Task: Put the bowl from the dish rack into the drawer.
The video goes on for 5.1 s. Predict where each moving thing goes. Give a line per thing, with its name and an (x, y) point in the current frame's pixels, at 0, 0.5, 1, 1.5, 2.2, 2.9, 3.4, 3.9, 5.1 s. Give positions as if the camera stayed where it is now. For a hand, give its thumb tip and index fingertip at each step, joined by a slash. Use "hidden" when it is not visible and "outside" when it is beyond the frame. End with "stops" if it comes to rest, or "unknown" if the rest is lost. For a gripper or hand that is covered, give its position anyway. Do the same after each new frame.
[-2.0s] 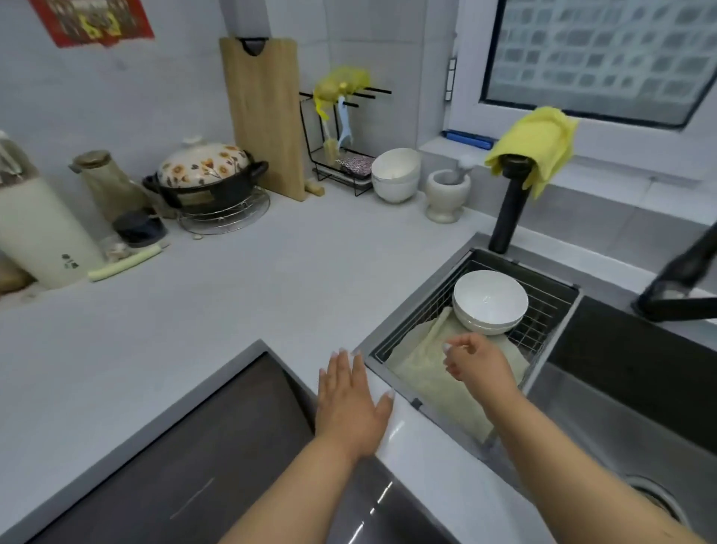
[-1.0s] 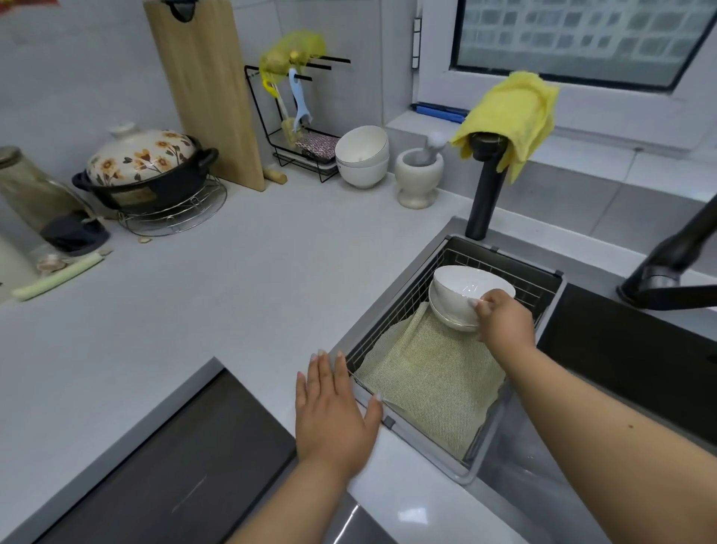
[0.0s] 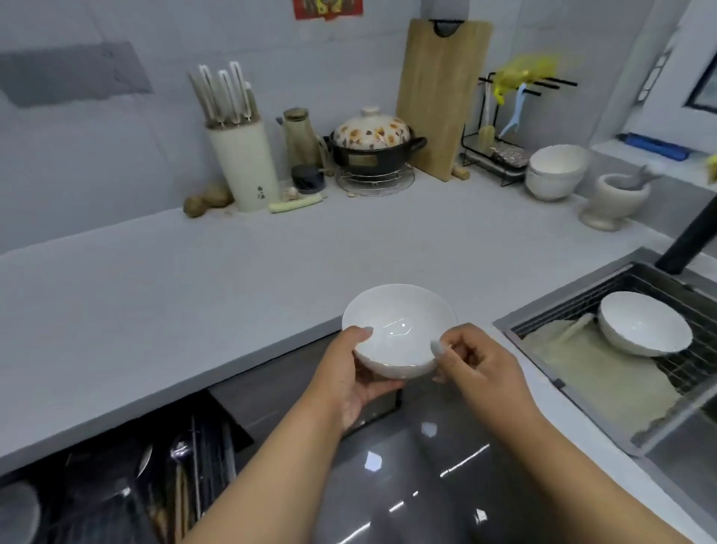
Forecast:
white ceramic bowl: (399, 330) (119, 472) outside outside outside outside outside stops
left hand: (374, 330)/(381, 329) (77, 467)/(137, 467) outside outside outside outside outside outside (530, 330)/(504, 295)
right hand: (430, 347)/(436, 349) (170, 438)/(174, 443) outside outside outside outside outside/(84, 529) (173, 476)/(189, 459) (607, 336)/(616, 339)

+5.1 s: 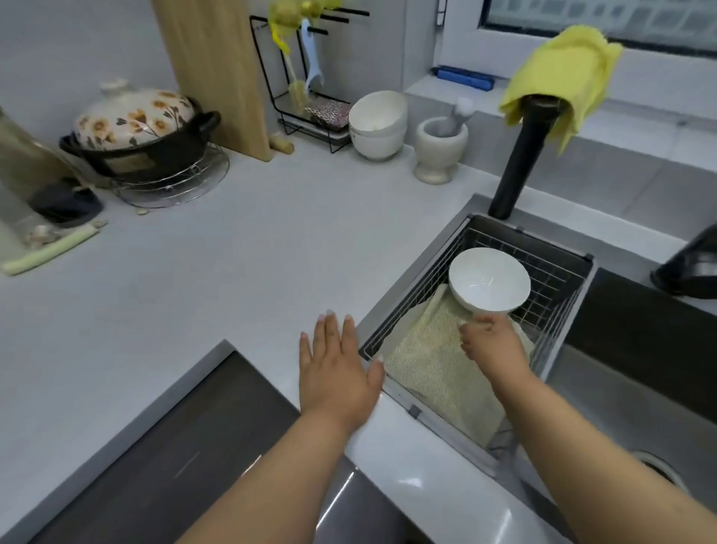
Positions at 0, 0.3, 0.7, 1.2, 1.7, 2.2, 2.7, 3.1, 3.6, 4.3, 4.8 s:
white ceramic bowl: (490, 280) (489, 279) (488, 280) (463, 294) (176, 487) outside hidden outside outside outside outside
left hand: (377, 349)/(343, 310) (369, 345)/(343, 304) (369, 346)/(342, 305) (364, 341)/(338, 312) (138, 491)/(176, 466) outside unknown
right hand: (457, 321)/(467, 317) (491, 305)/(503, 311) (499, 307)/(502, 302) (492, 328)/(486, 319) (246, 457)/(244, 470) outside outside outside outside outside outside

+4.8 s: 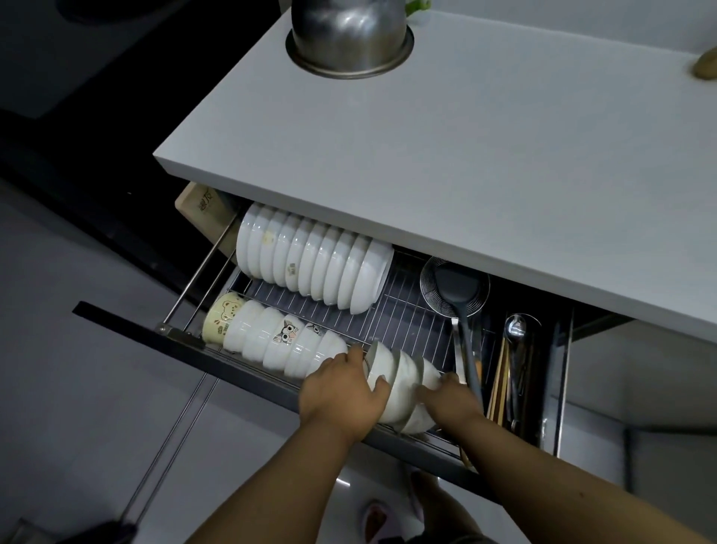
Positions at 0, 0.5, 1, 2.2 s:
white ceramic bowl: (423, 398) (440, 372) (440, 372) hidden
dark pull-out drawer with wire rack: (342, 342) (355, 323) (369, 303) (409, 261)
left hand: (380, 368)/(361, 342) (389, 338)/(370, 327) (427, 309)/(396, 263) (440, 286)/(447, 196)
right hand: (414, 385)/(442, 378) (437, 370)/(455, 358) (448, 324)/(467, 310) (472, 258)/(473, 238)

